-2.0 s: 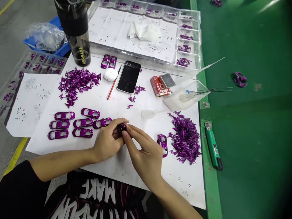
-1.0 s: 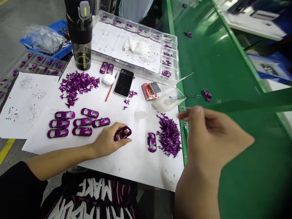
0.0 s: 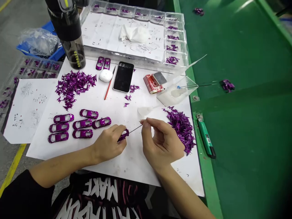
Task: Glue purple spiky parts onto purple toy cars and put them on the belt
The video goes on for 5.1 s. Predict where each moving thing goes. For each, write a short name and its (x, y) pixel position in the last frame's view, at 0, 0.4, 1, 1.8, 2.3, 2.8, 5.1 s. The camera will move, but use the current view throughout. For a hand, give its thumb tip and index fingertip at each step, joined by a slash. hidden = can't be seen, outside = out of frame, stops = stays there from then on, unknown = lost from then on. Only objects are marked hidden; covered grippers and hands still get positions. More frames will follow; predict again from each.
purple toy car: (123, 135) (126, 135) (127, 141) (193, 184) outside stops
purple toy car: (227, 86) (227, 86) (227, 86) (227, 86) (227, 86) outside (123, 130)
small white glue bottle: (144, 112) (144, 112) (144, 112) (144, 112) (144, 112) (144, 112) (168, 125)
left hand: (122, 137)/(127, 132) (126, 135)/(129, 130) (131, 139)/(132, 129) (141, 162)/(141, 131) (145, 147)/(143, 139) (146, 149)/(145, 141) (134, 135)/(128, 117)
right hand: (143, 125)/(148, 118) (257, 106)/(270, 101) (249, 65)/(244, 62) (154, 160)/(153, 149) (266, 124)/(273, 130) (289, 130)/outside (169, 124)/(164, 120)

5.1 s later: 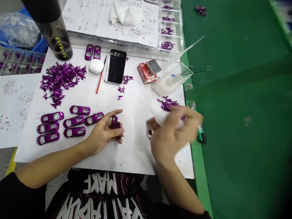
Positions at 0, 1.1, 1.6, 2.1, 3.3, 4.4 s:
purple toy car: (115, 125) (115, 128) (115, 126) (114, 124) (114, 128) (102, 193)
small white glue bottle: (162, 116) (133, 107) stops
left hand: (127, 130)/(121, 110) (128, 131)/(120, 117) (116, 117)/(120, 115) (115, 116)/(118, 115) (112, 122)/(118, 118) (110, 211)/(114, 191)
right hand: (162, 114)/(157, 111) (151, 124)/(149, 118) (124, 124)/(122, 123) (121, 127)/(120, 123) (110, 127)/(111, 123) (106, 195)/(104, 182)

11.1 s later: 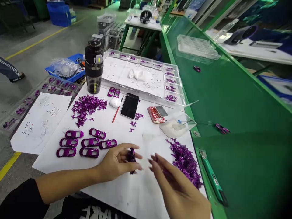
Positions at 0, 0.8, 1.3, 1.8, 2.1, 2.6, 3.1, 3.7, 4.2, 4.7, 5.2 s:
purple toy car: (132, 160) (127, 155) (131, 163) (127, 157) (129, 158) (130, 159) (129, 158) (129, 161) (130, 162) (130, 162) (132, 179)
thin metal needle: hidden hidden hidden (187, 127) (149, 158) (144, 156) (144, 154) outside outside outside (165, 192)
left hand: (143, 167)/(137, 149) (132, 162)/(134, 145) (136, 170)/(135, 145) (129, 159)/(134, 151) (127, 160)/(133, 156) (128, 160)/(133, 154) (135, 163)/(132, 156) (135, 164)/(133, 159) (138, 166)/(134, 159) (137, 168)/(138, 161) (147, 194)/(151, 182)
right hand: (146, 164)/(148, 157) (132, 159)/(129, 153) (137, 167)/(131, 155) (202, 123)/(202, 117) (166, 157)/(177, 151) (150, 156)/(158, 149) (152, 156)/(159, 150) outside outside outside (200, 198)/(203, 210)

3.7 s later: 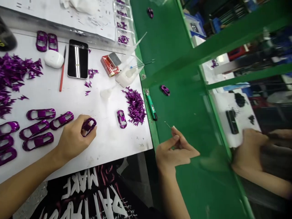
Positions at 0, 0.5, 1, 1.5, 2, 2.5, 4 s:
purple toy car: (89, 127) (89, 127) (88, 128) (92, 143) (90, 140) (97, 152) (98, 143)
thin metal needle: (168, 125) (163, 133) (185, 140) (120, 138) (136, 127) (142, 62) hidden
left hand: (95, 126)/(92, 123) (97, 127)/(93, 122) (95, 130)/(95, 123) (108, 147)/(108, 136) (102, 137)/(103, 138) (103, 147)/(105, 150) (98, 131)/(109, 129)
right hand: (175, 135)/(178, 139) (165, 136)/(168, 142) (201, 138)/(204, 149) (144, 129)/(146, 136) (165, 120)/(166, 128) (159, 46)/(166, 55) (95, 151)/(96, 141)

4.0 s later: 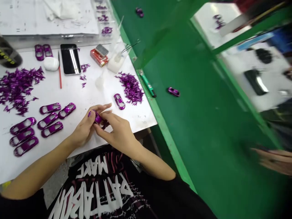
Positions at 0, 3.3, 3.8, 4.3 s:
purple toy car: (173, 92) (87, 106) (86, 106) (88, 108)
small white glue bottle: (100, 82) (110, 81) (97, 85) (97, 85)
left hand: (95, 107)/(106, 107) (92, 103)/(88, 96) (92, 103)/(89, 97) (92, 102)/(91, 100)
right hand: (97, 125)/(97, 118) (112, 77)/(113, 81) (125, 84)/(122, 84) (113, 91)/(112, 87)

